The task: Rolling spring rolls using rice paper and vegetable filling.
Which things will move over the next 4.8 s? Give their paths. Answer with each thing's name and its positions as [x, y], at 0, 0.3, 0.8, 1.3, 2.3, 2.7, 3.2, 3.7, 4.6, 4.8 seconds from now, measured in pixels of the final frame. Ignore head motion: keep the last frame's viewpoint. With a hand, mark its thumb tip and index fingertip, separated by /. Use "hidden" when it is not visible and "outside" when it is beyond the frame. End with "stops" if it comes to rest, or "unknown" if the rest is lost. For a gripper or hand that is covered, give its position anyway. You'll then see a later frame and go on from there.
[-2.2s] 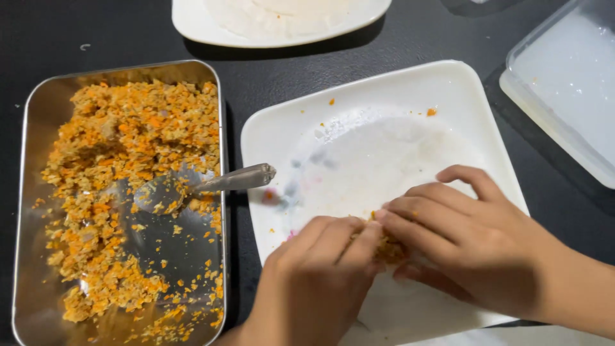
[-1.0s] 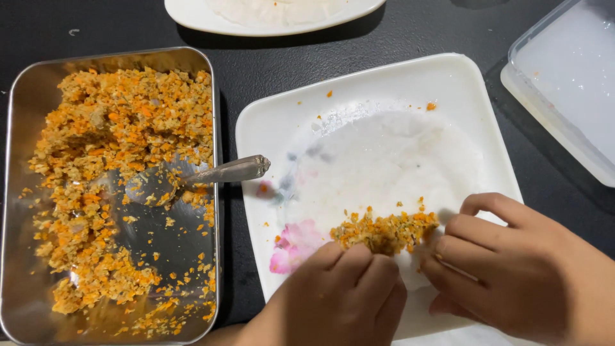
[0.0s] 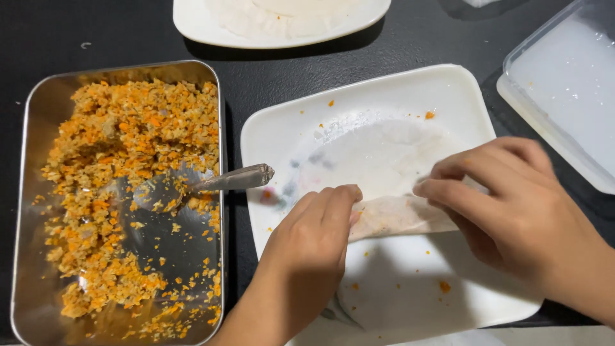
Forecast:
rice paper spring roll with vegetable filling: [389, 197] [372, 199] [377, 200] [379, 199] [379, 199] [386, 198] [380, 201] [389, 229] [395, 261] [395, 258]
left hand: [351, 220]/[355, 195] [333, 226]/[344, 185] [353, 238]/[360, 210] [346, 234]/[357, 202] [339, 251]/[350, 195] [344, 249]/[350, 194] [336, 236]/[344, 198] [345, 272]/[353, 229] [378, 314]/[373, 275] [377, 310]/[370, 271]
right hand: [445, 211]/[427, 189] [429, 268]/[376, 216] [406, 248]/[376, 219] [428, 223]/[389, 196] [438, 220]/[416, 196] [483, 211]/[452, 186] [443, 228]/[410, 197] [436, 252]/[416, 235] [346, 239]/[298, 225] [352, 255]/[297, 244]

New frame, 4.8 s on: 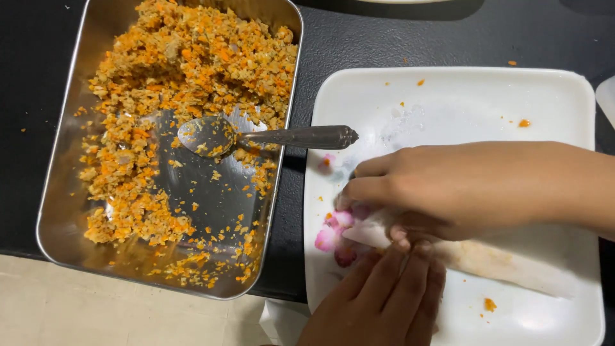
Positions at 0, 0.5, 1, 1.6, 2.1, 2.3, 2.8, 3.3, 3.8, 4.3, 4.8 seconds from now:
rice paper spring roll with vegetable filling: [463, 254] [470, 253] [474, 254] [476, 239] [472, 239] [473, 237] [470, 235] [464, 232] [459, 228] [462, 221] [464, 224]
left hand: [428, 302]/[427, 261] [403, 292]/[381, 260] [414, 282]/[423, 246] [462, 288]/[494, 256] [494, 335]/[505, 256] [498, 342]/[507, 257] [502, 345]/[502, 262] outside/[503, 261] [490, 345]/[516, 254] outside/[511, 250] [510, 342]/[515, 254]
right hand: [408, 240]/[346, 217] [408, 253]/[393, 238] [451, 250]/[414, 247] [552, 331]/[542, 276] [521, 322]/[521, 283] [511, 305]/[530, 284] [498, 309]/[516, 287] [549, 254]/[539, 221] [552, 238]/[513, 217] [545, 220]/[540, 186] [521, 277]/[512, 242]

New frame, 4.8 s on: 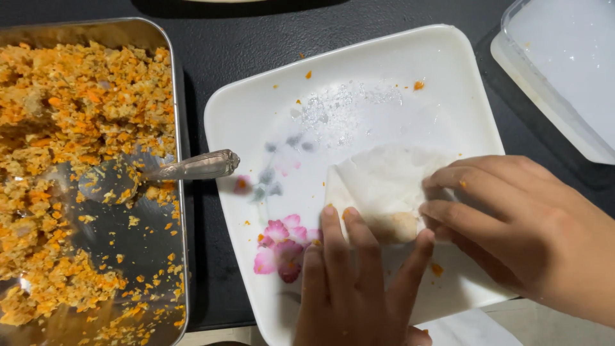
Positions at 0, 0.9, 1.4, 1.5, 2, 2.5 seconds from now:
rice paper spring roll with vegetable filling: [384, 202] [374, 214] [366, 203] [363, 191] [352, 212] [366, 227]
left hand: [442, 304]/[426, 221] [343, 276]/[353, 240] [339, 239]/[336, 215] [338, 230]/[329, 205] [338, 260]/[333, 227] [343, 270]/[343, 243]
right hand: [444, 240]/[428, 209] [424, 252]/[416, 233] [435, 227]/[403, 195] [439, 206]/[406, 176] [426, 234]/[398, 195] [433, 280]/[403, 247]

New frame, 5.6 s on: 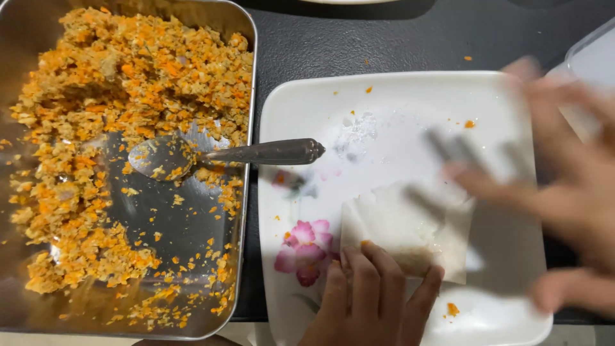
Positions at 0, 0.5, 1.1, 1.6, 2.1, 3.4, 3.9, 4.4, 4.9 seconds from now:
rice paper spring roll with vegetable filling: [404, 238] [393, 250] [406, 239] [403, 236] [408, 240] [406, 237] [410, 245] [412, 237] [412, 238]
left hand: [408, 287]/[428, 255] [421, 285]/[412, 258] [405, 290]/[429, 257] [403, 285]/[428, 255] [413, 290]/[433, 254] [410, 290]/[431, 257] [423, 286]/[442, 257] [411, 282]/[440, 254] [402, 277]/[438, 255]

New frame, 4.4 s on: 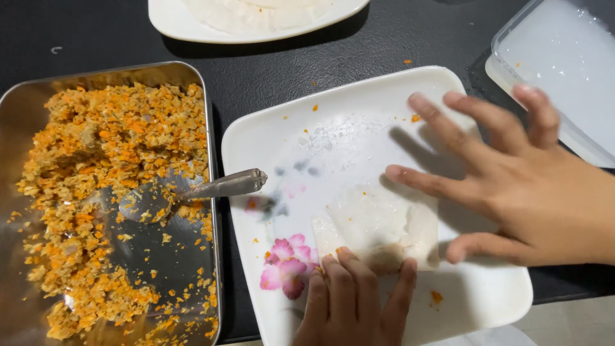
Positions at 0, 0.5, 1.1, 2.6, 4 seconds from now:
rice paper spring roll with vegetable filling: [377, 236] [377, 237] [378, 236] [377, 229] [367, 215]
left hand: [381, 280]/[404, 248] [372, 276]/[402, 250] [377, 285]/[402, 252] [371, 285]/[388, 231] [336, 252]/[337, 223]
right hand: [445, 269]/[393, 186] [535, 143]/[535, 55] [564, 172]/[514, 86] [435, 292]/[416, 254] [428, 217]/[403, 210]

